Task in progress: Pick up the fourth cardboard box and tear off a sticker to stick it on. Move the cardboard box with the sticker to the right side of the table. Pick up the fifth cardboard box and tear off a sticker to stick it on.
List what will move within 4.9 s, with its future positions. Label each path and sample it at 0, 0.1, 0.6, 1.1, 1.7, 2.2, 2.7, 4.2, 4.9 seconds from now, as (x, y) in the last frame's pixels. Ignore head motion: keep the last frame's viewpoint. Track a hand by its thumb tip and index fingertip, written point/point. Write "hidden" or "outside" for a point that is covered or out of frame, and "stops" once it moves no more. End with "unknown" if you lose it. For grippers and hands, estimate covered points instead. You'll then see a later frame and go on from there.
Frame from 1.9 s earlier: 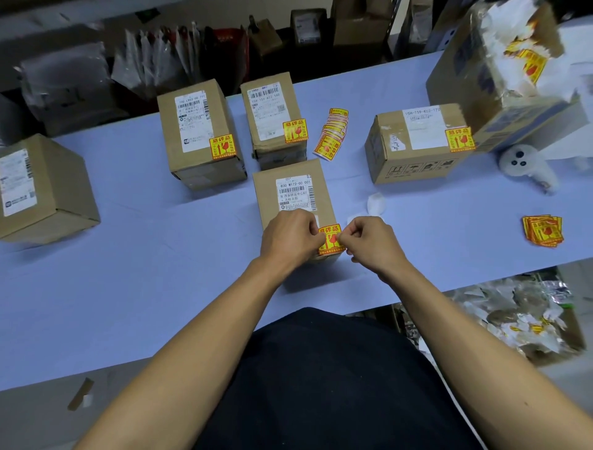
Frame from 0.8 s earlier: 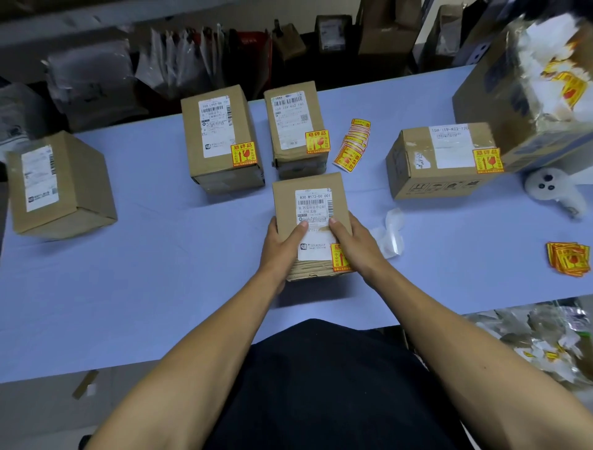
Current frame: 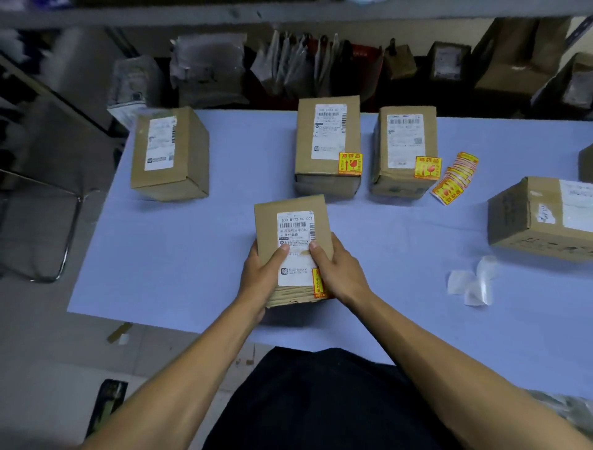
cardboard box with white shipping label: (295, 251) (272, 238) (239, 151) (250, 138) stops
taped cardboard box with white shipping label: (170, 153) (170, 153) (170, 153) (170, 153) (170, 153) (170, 153) (170, 161) (303, 196) (397, 251)
yellow and red fragile sticker: (321, 282) (297, 269) (258, 176) (266, 157) stops
left hand: (285, 246)/(279, 236) (264, 234)/(259, 225) (228, 143)/(227, 142) (238, 128)/(237, 127) (217, 137)/(208, 113) (161, 151)/(149, 131) (159, 162)/(138, 140) (275, 190)/(281, 189) (391, 243)/(384, 242)
right hand: (313, 241)/(314, 238) (291, 229)/(294, 227) (249, 136)/(269, 143) (257, 124)/(267, 132) (243, 127)/(256, 105) (173, 146)/(178, 122) (163, 162)/(178, 134) (317, 184)/(318, 183) (430, 246)/(423, 245)

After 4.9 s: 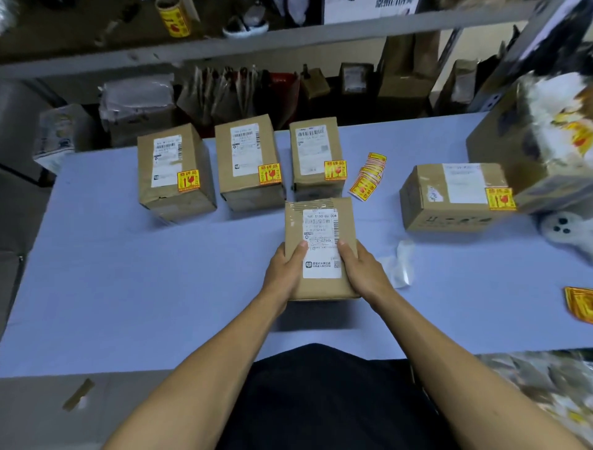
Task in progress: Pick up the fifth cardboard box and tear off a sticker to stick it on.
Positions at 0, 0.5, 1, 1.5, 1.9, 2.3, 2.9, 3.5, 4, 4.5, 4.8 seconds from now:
taped cardboard box with white shipping label: (322, 249) (325, 235) stops
yellow and red fragile sticker: hidden hidden hidden (367, 182) (370, 179) (356, 181) (321, 204) (294, 221) (292, 220) (303, 198) (317, 177)
left hand: (306, 241)/(305, 243) (313, 227)/(293, 200) (342, 220)/(332, 190) (340, 221)/(330, 192) (342, 219)/(331, 191) (335, 190)/(336, 188) (314, 201)/(313, 192) (301, 213)/(300, 208) (302, 214)/(301, 209) (305, 192)/(297, 170) (307, 189)/(310, 181)
right hand: (341, 238)/(343, 239) (356, 216)/(353, 222) (362, 191)/(371, 181) (359, 183)/(373, 181) (373, 174)/(373, 185) (358, 180)/(357, 182) (326, 215)/(332, 212) (308, 221)/(311, 223) (314, 214)/(311, 220) (313, 195)/(311, 202) (316, 180)/(310, 185)

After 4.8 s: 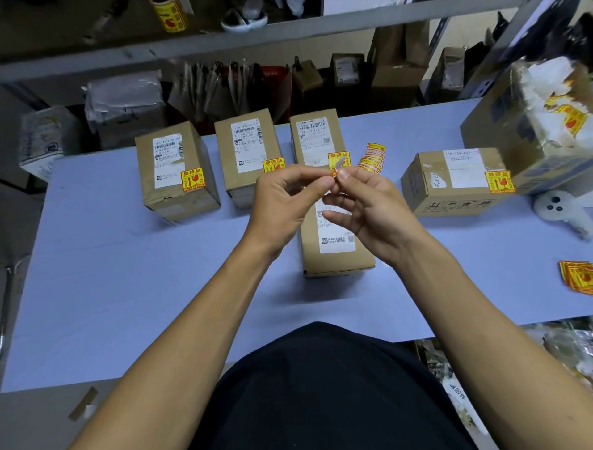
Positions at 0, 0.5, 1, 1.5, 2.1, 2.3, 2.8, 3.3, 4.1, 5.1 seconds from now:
yellow and red fragile sticker: (336, 169) (339, 162) (337, 169) (333, 182) (326, 201) (323, 205) (332, 213) (342, 213) (344, 234) (361, 248)
white sticker backing paper: hidden hidden hidden hidden (399, 245) (405, 248) (420, 240) stops
left hand: (326, 182)/(330, 174) (321, 176)/(325, 167) (320, 174)/(325, 166) (329, 179)/(333, 182) (309, 205)/(315, 208) (306, 208)/(312, 211) (321, 223)/(325, 225) (334, 224)/(335, 229) (336, 230)/(336, 234) (352, 246)/(350, 247)
right hand: (335, 172)/(330, 177) (331, 173)/(328, 178) (334, 173)/(330, 180) (334, 177)/(334, 185) (403, 246)/(402, 256) (407, 253)/(402, 245) (359, 222)/(352, 219) (349, 220)/(351, 220) (355, 228)/(352, 227) (373, 249)/(374, 249)

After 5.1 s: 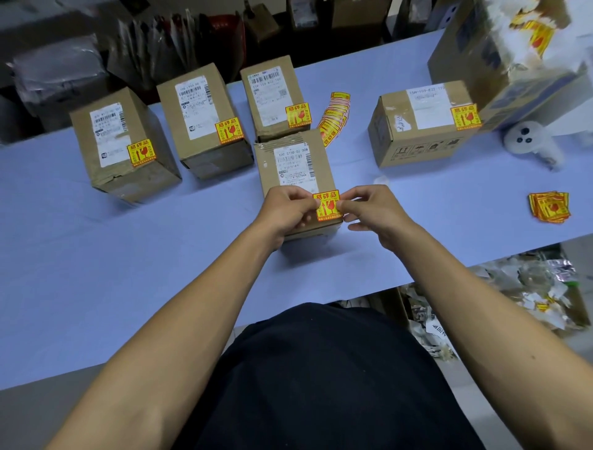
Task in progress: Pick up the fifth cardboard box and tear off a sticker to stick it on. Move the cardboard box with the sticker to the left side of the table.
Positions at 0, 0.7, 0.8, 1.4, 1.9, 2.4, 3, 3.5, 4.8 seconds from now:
taped cardboard box with white shipping label: (297, 184) (297, 184) (297, 184) (297, 184) (297, 184) (297, 180) (296, 185) (250, 215) (41, 237)
yellow and red fragile sticker: (327, 205) (327, 211) (328, 212) (327, 213) (325, 213) (329, 214) (330, 219) (291, 243) (102, 252)
left hand: (316, 204)/(314, 204) (312, 202)/(316, 207) (314, 204)/(315, 209) (314, 206)/(313, 210) (302, 205)/(286, 176) (287, 191)/(256, 175) (280, 175)/(276, 176) (230, 209)/(233, 206) (26, 228)/(43, 231)
right hand: (337, 204)/(338, 203) (336, 205)/(344, 207) (338, 206)/(344, 207) (341, 206)/(343, 206) (330, 185)/(328, 193) (324, 179)/(341, 168) (309, 163)/(317, 166) (262, 191)/(273, 187) (54, 216)/(82, 217)

